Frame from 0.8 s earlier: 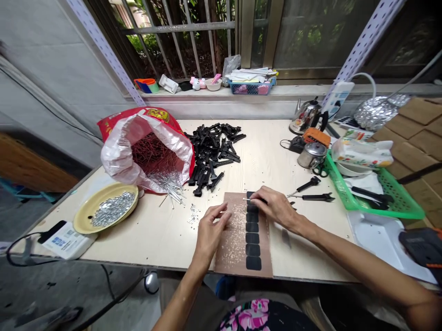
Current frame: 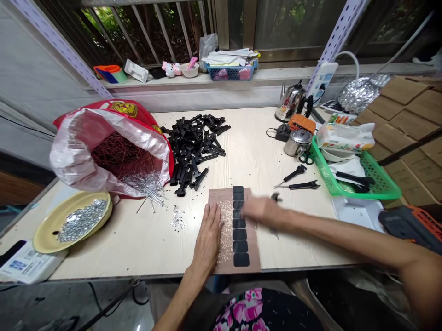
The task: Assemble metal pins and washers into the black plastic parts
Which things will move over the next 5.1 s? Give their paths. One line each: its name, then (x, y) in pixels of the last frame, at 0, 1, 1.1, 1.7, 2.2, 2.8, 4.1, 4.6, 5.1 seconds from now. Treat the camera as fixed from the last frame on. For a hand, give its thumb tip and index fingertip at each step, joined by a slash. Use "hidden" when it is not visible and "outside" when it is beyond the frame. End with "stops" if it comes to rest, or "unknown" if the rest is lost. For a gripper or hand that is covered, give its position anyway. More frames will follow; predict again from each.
black plastic part with metal pin: (275, 198) (317, 204) stops
black plastic part with metal pin: (200, 178) (200, 178) (198, 180) (218, 165) (231, 182) (243, 171) (249, 198) (254, 202) (261, 207)
left hand: (221, 224)/(222, 206) (217, 226)/(218, 208) (216, 226)/(218, 208) (167, 221)/(170, 214) (171, 213)/(176, 212) (170, 215)/(175, 216) (194, 211)/(194, 206) (202, 209)/(201, 205) (212, 208)/(209, 205)
right hand: (245, 198)/(251, 199) (214, 172)/(220, 180) (204, 171)/(214, 179) (218, 168)/(214, 162) (237, 179)/(230, 182) (224, 180)/(221, 183) (211, 208)/(205, 206) (219, 206)/(215, 205) (225, 207)/(224, 207)

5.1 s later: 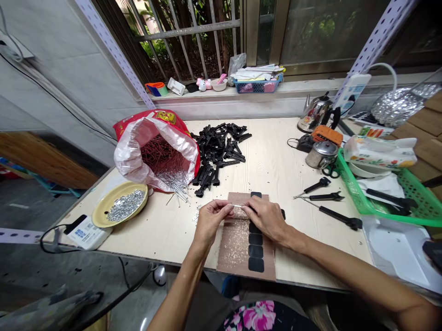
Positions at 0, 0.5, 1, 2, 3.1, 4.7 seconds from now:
black plastic part with metal pin: (280, 212) (287, 215) (264, 211) (293, 219) (275, 214) (296, 217)
left hand: (233, 206)/(230, 204) (242, 206)/(237, 203) (247, 206)/(242, 203) (247, 204)/(246, 199) (251, 205)/(248, 202) (242, 211)/(241, 199)
right hand: (245, 208)/(244, 208) (251, 209)/(251, 209) (254, 210)/(252, 210) (257, 209)/(254, 207) (258, 207)/(255, 209) (265, 217)/(265, 221)

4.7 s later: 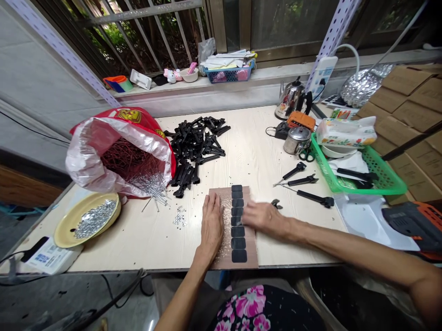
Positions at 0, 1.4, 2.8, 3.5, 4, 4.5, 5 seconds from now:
bunch of black plastic parts: hidden hidden hidden (209, 145) (183, 187) (189, 185) (185, 184)
left hand: (223, 207)/(221, 195) (226, 210)/(228, 199) (215, 193)/(213, 183) (198, 177)/(202, 174) (187, 176)/(188, 174) (192, 177)/(192, 174) (189, 176)/(193, 175)
right hand: (244, 210)/(246, 214) (242, 211)/(242, 211) (275, 183)/(278, 187) (217, 157)/(216, 153) (209, 162)/(207, 163) (214, 141)/(212, 137) (205, 147)/(205, 138)

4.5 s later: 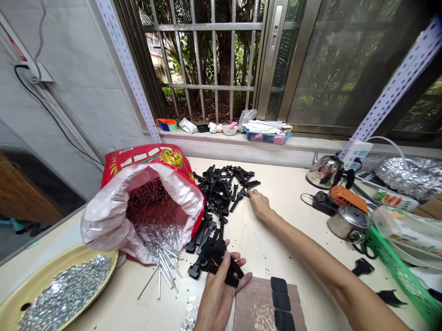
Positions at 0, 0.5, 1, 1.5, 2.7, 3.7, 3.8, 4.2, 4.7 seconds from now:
bunch of black plastic parts: (222, 262) (218, 260) (208, 272) outside outside (142, 326) (145, 323) outside outside
left hand: (231, 252)/(225, 241) (227, 250)/(227, 245) (230, 279)/(227, 258) outside outside outside outside outside outside
right hand: (252, 198)/(248, 193) (240, 202)/(240, 190) (230, 289)/(217, 258) (154, 295)/(147, 296) (180, 273)/(187, 276) (134, 303)/(140, 266) (123, 320)/(126, 289) (163, 268)/(165, 263) (190, 271)/(185, 264)

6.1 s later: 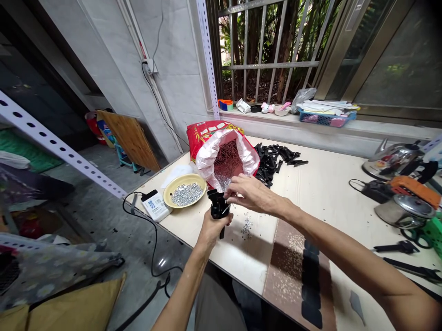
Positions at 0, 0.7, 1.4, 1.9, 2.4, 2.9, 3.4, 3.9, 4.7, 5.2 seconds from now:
bunch of black plastic parts: (219, 205) (208, 204) (227, 202) (217, 198) (209, 192) (229, 195) (232, 196) (222, 190) (315, 198) (313, 200)
left hand: (234, 215)/(228, 212) (222, 208)/(216, 207) (230, 215)/(229, 209) (228, 207)/(221, 207) (221, 200)/(217, 201) (240, 209)/(234, 206) (245, 207)/(240, 206) (238, 198)/(234, 199) (312, 207)/(314, 190) (351, 227)/(382, 207)
right hand: (226, 200)/(228, 199) (240, 202)/(239, 203) (239, 178)/(238, 181) (235, 182)/(237, 185) (241, 199)/(236, 198) (242, 175)/(242, 167) (235, 186)/(232, 180) (255, 181)/(250, 177) (383, 191)/(375, 191) (331, 206)/(326, 202)

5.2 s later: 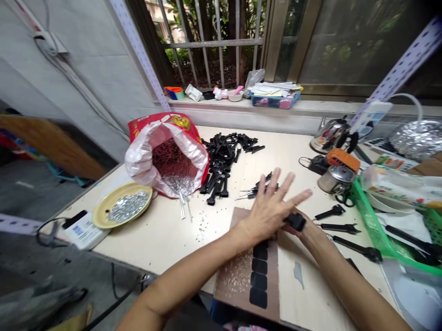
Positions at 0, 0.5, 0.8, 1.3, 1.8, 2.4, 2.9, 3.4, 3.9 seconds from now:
black plastic part with metal pin: (294, 221) (277, 235) (261, 225) (247, 224) (240, 224) (245, 227) (256, 231) (271, 235) (269, 234)
left hand: (287, 213)/(307, 191) (202, 216)/(206, 212) (202, 214)/(205, 215) (204, 215)/(205, 215) (206, 211)/(206, 213) (213, 215)/(213, 216) (222, 219)/(223, 215) stops
right hand: (272, 195)/(270, 191) (266, 207)/(266, 198) (254, 214)/(252, 208) (236, 217)/(232, 212) (229, 220)/(221, 215) (225, 222)/(218, 216) (232, 224)/(229, 220) stops

